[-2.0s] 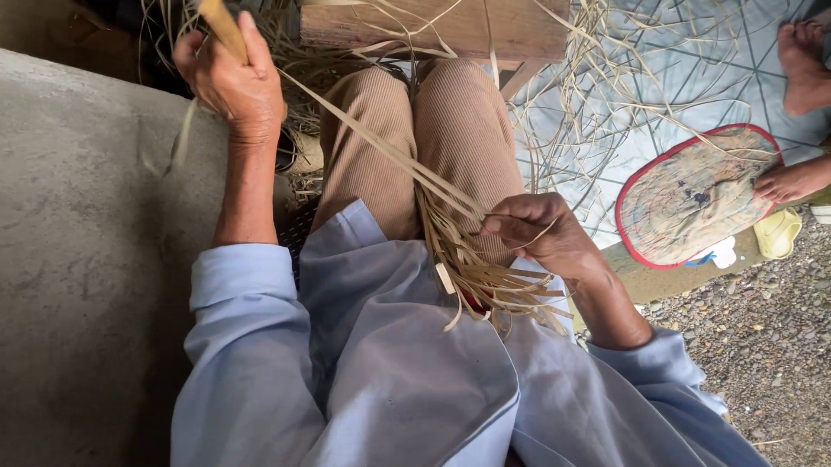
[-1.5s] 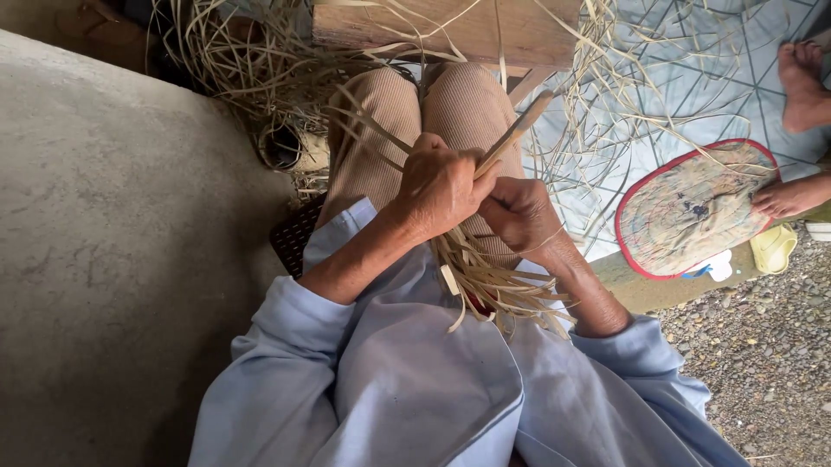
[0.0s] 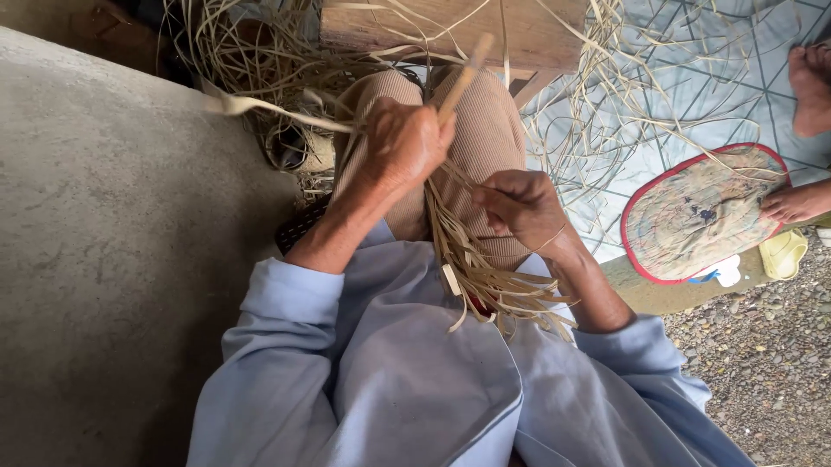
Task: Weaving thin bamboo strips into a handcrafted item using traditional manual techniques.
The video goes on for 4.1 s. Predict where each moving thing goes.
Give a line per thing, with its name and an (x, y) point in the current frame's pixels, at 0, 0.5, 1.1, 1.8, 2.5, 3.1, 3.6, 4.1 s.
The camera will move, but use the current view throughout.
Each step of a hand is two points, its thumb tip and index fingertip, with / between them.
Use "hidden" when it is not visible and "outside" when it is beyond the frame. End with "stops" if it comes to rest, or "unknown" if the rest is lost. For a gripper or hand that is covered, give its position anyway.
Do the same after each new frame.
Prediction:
flat bamboo scraping stick: (444, 114) (344, 65) (475, 195) (321, 54) (383, 72) (490, 156) (426, 97) (476, 137)
small bunch of thin bamboo strips: (422, 149) (432, 167) (450, 172) (414, 149) (424, 162) (418, 146) (432, 156) (405, 144)
left hand: (452, 131)/(432, 145) (357, 65)/(339, 91) (495, 163)/(490, 165) (341, 48)/(329, 60) (403, 78)/(383, 98) (501, 167)/(479, 182) (431, 101)/(420, 142) (485, 139)/(459, 162)
right hand: (476, 195)/(473, 214) (523, 234)/(524, 245) (491, 169)/(499, 184) (489, 209)/(490, 227) (515, 240)/(509, 254) (475, 193)/(477, 206) (505, 183)/(515, 152) (461, 182)/(482, 209)

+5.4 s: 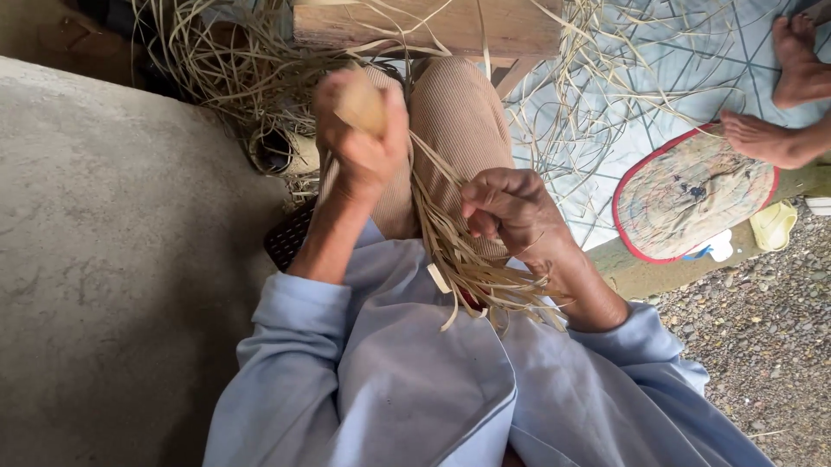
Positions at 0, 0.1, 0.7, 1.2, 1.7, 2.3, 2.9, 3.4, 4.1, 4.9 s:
flat bamboo scraping stick: (364, 114) (336, 93) (468, 155) (268, 57) (358, 132) (403, 162) (297, 140) (106, 121) (196, 93) (367, 168)
small bunch of thin bamboo strips: (428, 153) (419, 153) (431, 172) (565, 151) (429, 153) (431, 88) (425, 60) (358, 85) (365, 51) (438, 128)
left hand: (394, 82)/(355, 84) (361, 70)/(335, 65) (487, 166)/(462, 184) (285, 43)/(287, 81) (402, 118)/(401, 140) (436, 139)/(442, 131) (320, 101)/(331, 92) (4, 62)/(15, 33) (202, 46)/(218, 22) (408, 165)/(407, 168)
right hand: (466, 187)/(462, 213) (464, 198)/(461, 224) (462, 193)/(471, 210) (589, 199)/(588, 215) (465, 180)/(459, 189) (470, 155)/(456, 152) (498, 137)/(492, 143) (552, 137)/(551, 155) (486, 135)/(487, 155) (490, 99)/(478, 94)

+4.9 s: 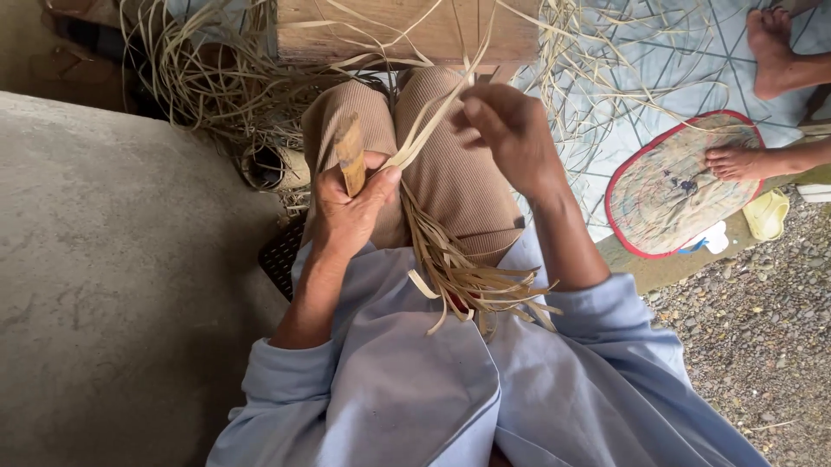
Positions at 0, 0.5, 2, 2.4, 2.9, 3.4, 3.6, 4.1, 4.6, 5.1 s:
flat bamboo scraping stick: (353, 175) (289, 160) (290, 142) (384, 169) (310, 132) (370, 157) (365, 153) (353, 150) (364, 158) (298, 136)
small bunch of thin bamboo strips: (422, 132) (422, 166) (416, 155) (411, 152) (426, 152) (412, 151) (405, 159) (406, 162) (408, 148) (399, 133)
left hand: (394, 170)/(393, 174) (328, 143)/(342, 137) (317, 126)/(332, 159) (406, 159)/(390, 184) (347, 129)/(341, 140) (416, 159)/(407, 159) (393, 149)/(386, 156) (399, 143)/(389, 142) (404, 147)/(395, 147) (329, 116)/(316, 110)
right hand: (470, 102)/(459, 98) (433, 171)/(420, 176) (427, 162)/(421, 176) (422, 160)/(418, 175) (447, 173)/(440, 187) (419, 164)/(420, 170) (431, 182)/(425, 200) (420, 156)/(427, 175) (418, 156)/(416, 174) (439, 150)/(443, 162)

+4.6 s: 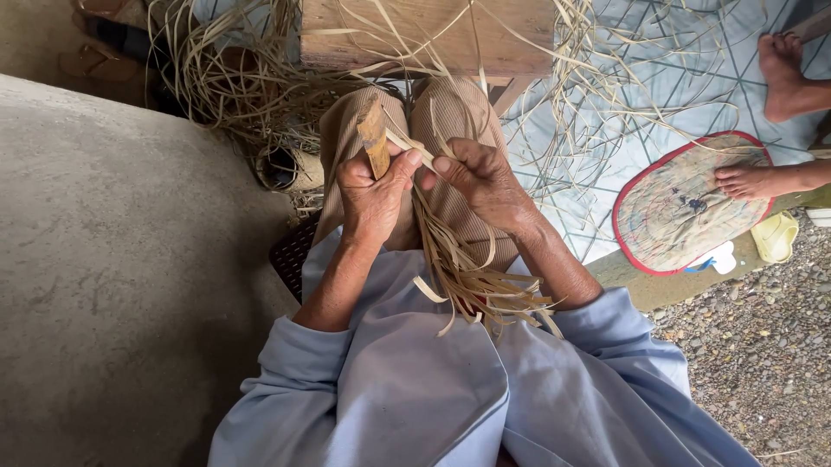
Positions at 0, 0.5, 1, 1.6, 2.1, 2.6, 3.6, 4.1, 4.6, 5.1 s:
flat bamboo scraping stick: (379, 161) (317, 137) (427, 140) (361, 83) (341, 94) (357, 120) (390, 135) (298, 117) (448, 154) (353, 88)
small bunch of thin bamboo strips: (422, 153) (414, 138) (438, 147) (421, 140) (429, 130) (423, 161) (440, 161) (418, 155) (440, 161) (416, 167)
left hand: (418, 152)/(409, 152) (348, 119)/(335, 113) (439, 133)/(426, 163) (373, 68)/(369, 99) (364, 73)/(350, 55) (378, 92)/(356, 84) (435, 125)/(427, 136) (330, 106)/(335, 117) (468, 155)/(438, 172) (369, 74)/(364, 110)
right hand: (432, 161)/(429, 178) (452, 157)/(456, 168) (434, 169)/(434, 187) (458, 187)/(457, 199) (482, 168)/(477, 183) (447, 182)/(444, 196) (438, 183)/(441, 196) (450, 171)/(448, 175) (437, 180)/(437, 183) (445, 203)/(438, 213)

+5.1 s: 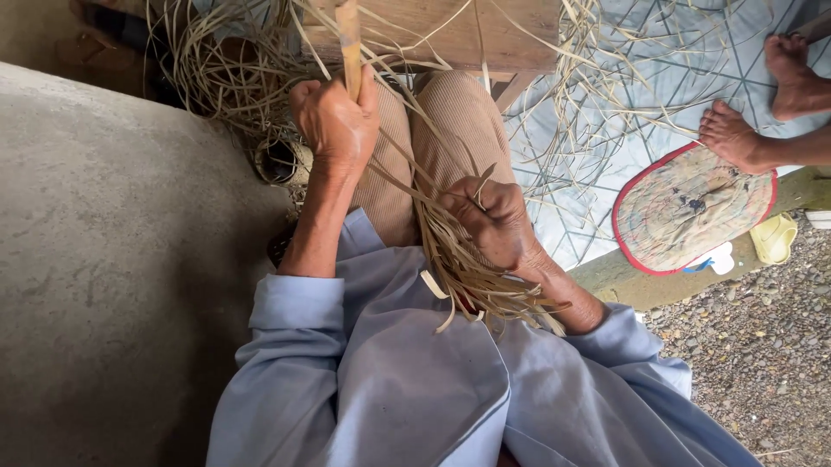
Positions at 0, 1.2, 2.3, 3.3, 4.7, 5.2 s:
flat bamboo scraping stick: (353, 80) (315, 80) (367, 149) (388, 137) (385, 130) (356, 103)
small bunch of thin bamboo strips: (415, 162) (422, 143) (434, 135) (426, 144) (439, 149) (438, 144)
left hand: (370, 67)/(364, 104) (343, 66)/(331, 82) (424, 144)/(422, 134) (413, 131)/(406, 85) (396, 100)/(393, 135) (379, 84)/(375, 104)
right hand: (444, 199)/(437, 210) (437, 187)/(432, 196) (439, 151)/(439, 162) (436, 162)/(437, 179) (451, 175)/(448, 196) (458, 173)/(481, 202)

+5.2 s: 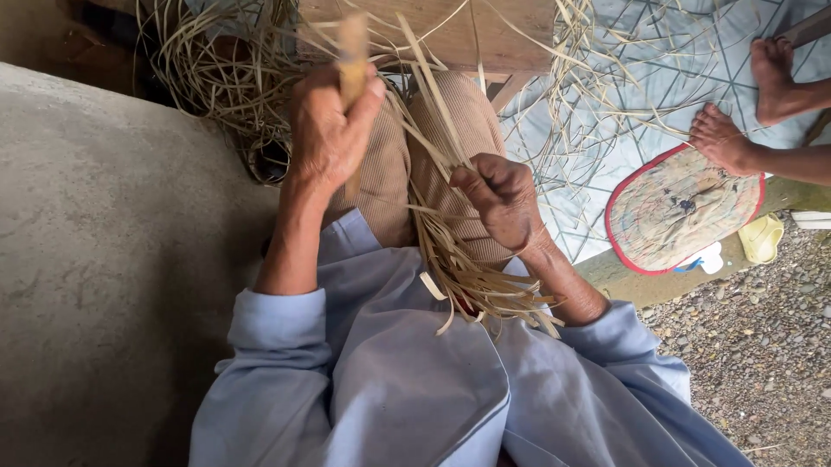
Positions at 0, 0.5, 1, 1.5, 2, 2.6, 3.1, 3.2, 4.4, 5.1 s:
flat bamboo scraping stick: (352, 101) (378, 84) (317, 100) (348, 117) (339, 9) (383, 8) outside outside hidden hidden
small bunch of thin bamboo strips: (435, 143) (429, 150) (456, 138) (441, 154) (526, 84) (515, 14) outside (512, 20) (427, 124) (412, 128)
left hand: (375, 81)/(371, 102) (392, 74)/(387, 113) (344, 89)/(363, 116) (369, 89)/(368, 109) (350, 13)/(342, 9) (408, 16)/outside (489, 83)/(488, 66) (468, 111)/(472, 103) (410, 158)/(394, 128) (419, 158)/(434, 157)
right hand: (454, 172)/(477, 201) (445, 182)/(444, 201) (484, 157)/(475, 174) (455, 177)/(451, 181) (546, 97)/(498, 107) (512, 33)/(495, 41) (521, 8)/(511, 1) (508, 21)/(497, 16) (443, 89)/(433, 100) (426, 137)/(406, 118)

